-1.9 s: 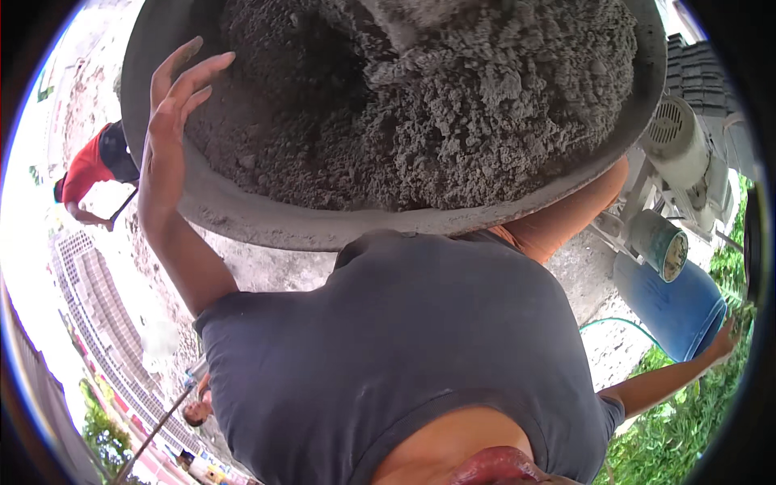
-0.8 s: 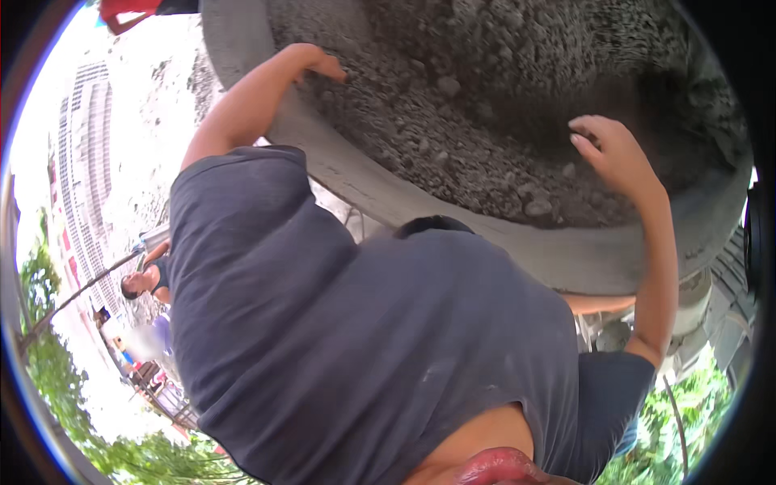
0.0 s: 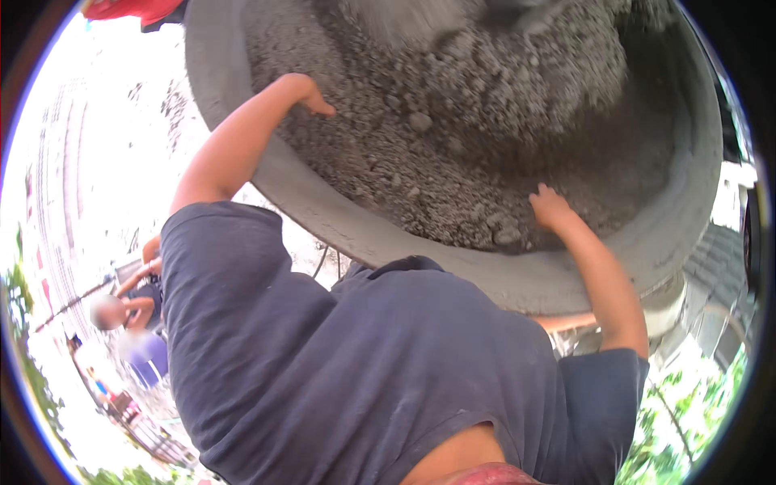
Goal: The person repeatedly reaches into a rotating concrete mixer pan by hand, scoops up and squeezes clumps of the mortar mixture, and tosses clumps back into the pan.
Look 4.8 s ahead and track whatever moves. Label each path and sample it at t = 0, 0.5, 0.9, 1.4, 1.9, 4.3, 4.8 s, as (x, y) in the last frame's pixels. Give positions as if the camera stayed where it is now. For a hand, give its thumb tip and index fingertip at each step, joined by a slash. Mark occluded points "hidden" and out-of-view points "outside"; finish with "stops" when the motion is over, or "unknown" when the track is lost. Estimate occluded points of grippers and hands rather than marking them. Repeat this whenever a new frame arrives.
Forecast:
medium grey mortar lump: hidden hidden (421, 199) (397, 217) (483, 199) hidden hidden
left hand: (334, 116)/(317, 112) (347, 107)/(328, 111) (455, 190)/(465, 180) (448, 210)/(443, 210) (451, 169)/(449, 189) outside (268, 4)/outside
right hand: (540, 217)/(532, 198) (545, 205)/(543, 193) (521, 235)/(509, 216) (495, 250)/(484, 234) (496, 187)/(472, 180) unknown

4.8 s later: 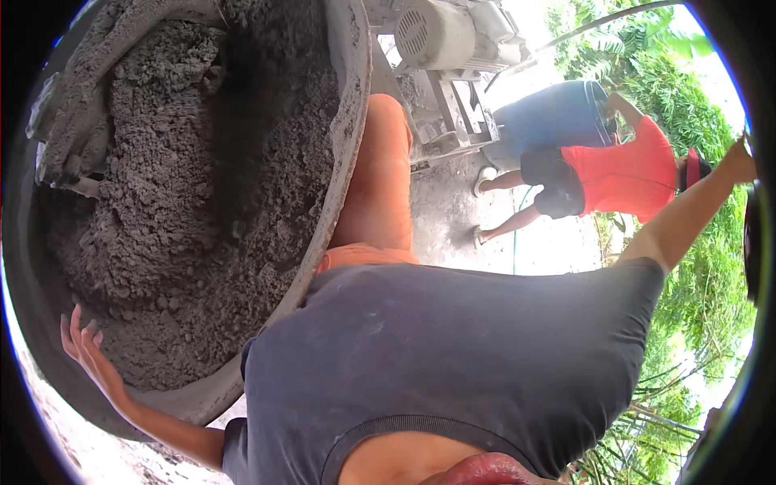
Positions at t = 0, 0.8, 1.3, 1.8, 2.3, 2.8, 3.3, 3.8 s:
small dark grey mortar lump: hidden hidden hidden (279, 64) (227, 118) (233, 127) (217, 134) hidden
left hand: (76, 337)/(73, 311) (84, 334)/(77, 315) (76, 361)/(72, 349) (94, 312)/(88, 308) (93, 292)/(88, 285) (81, 312)/(78, 306) (69, 337)/(63, 333) (66, 397)/(62, 390)

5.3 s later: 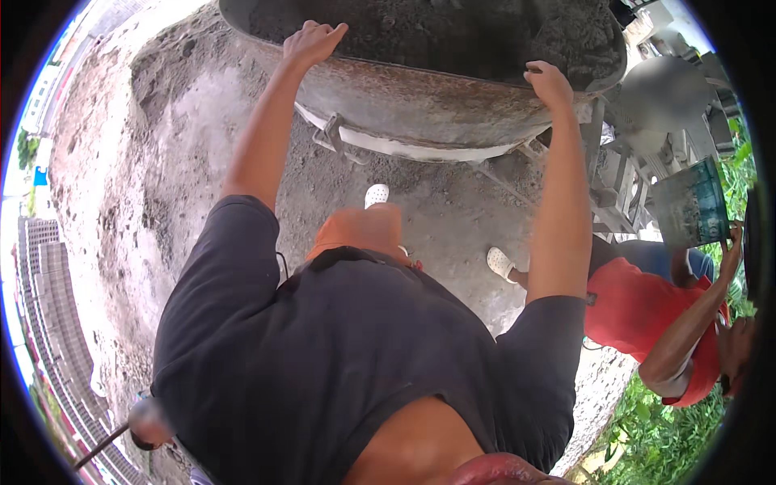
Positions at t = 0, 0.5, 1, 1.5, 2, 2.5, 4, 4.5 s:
left hand: (344, 29)/(334, 33) (355, 40)/(348, 38) outside outside outside outside/(272, 2) outside outside
right hand: (528, 71)/(531, 63) (386, 51)/(397, 46) (396, 60)/(412, 66) (400, 54)/(421, 60) (430, 79)/(441, 89) (423, 66)/(434, 76) outside outside

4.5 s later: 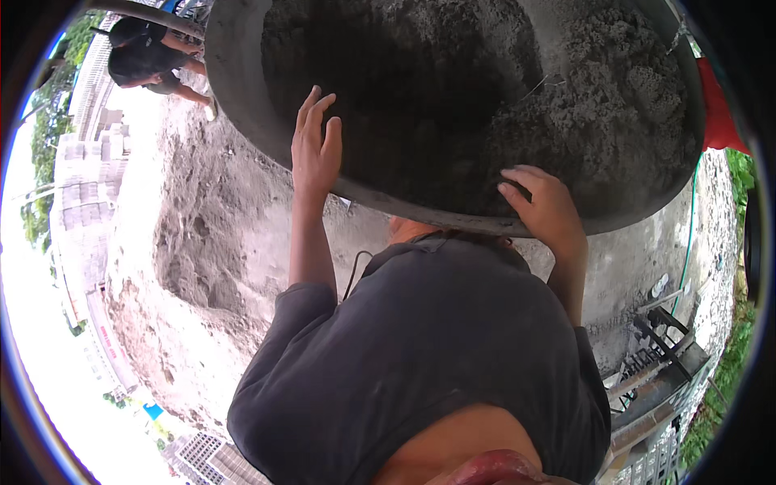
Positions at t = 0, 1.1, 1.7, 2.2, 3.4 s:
small dark grey mortar lump: hidden (507, 182) (508, 186) (515, 199) hidden
large grey mortar lump: hidden hidden (437, 133) (353, 48) (239, 73)
left hand: (334, 115)/(331, 94) (453, 141)/(441, 136) (443, 142)/(430, 151) (332, 38)/(351, 56) (233, 85)/(253, 83)
right hand: (506, 184)/(510, 172) (504, 180)/(510, 171) (504, 183)/(506, 176) (500, 186)/(502, 182) (445, 60)/(444, 49)

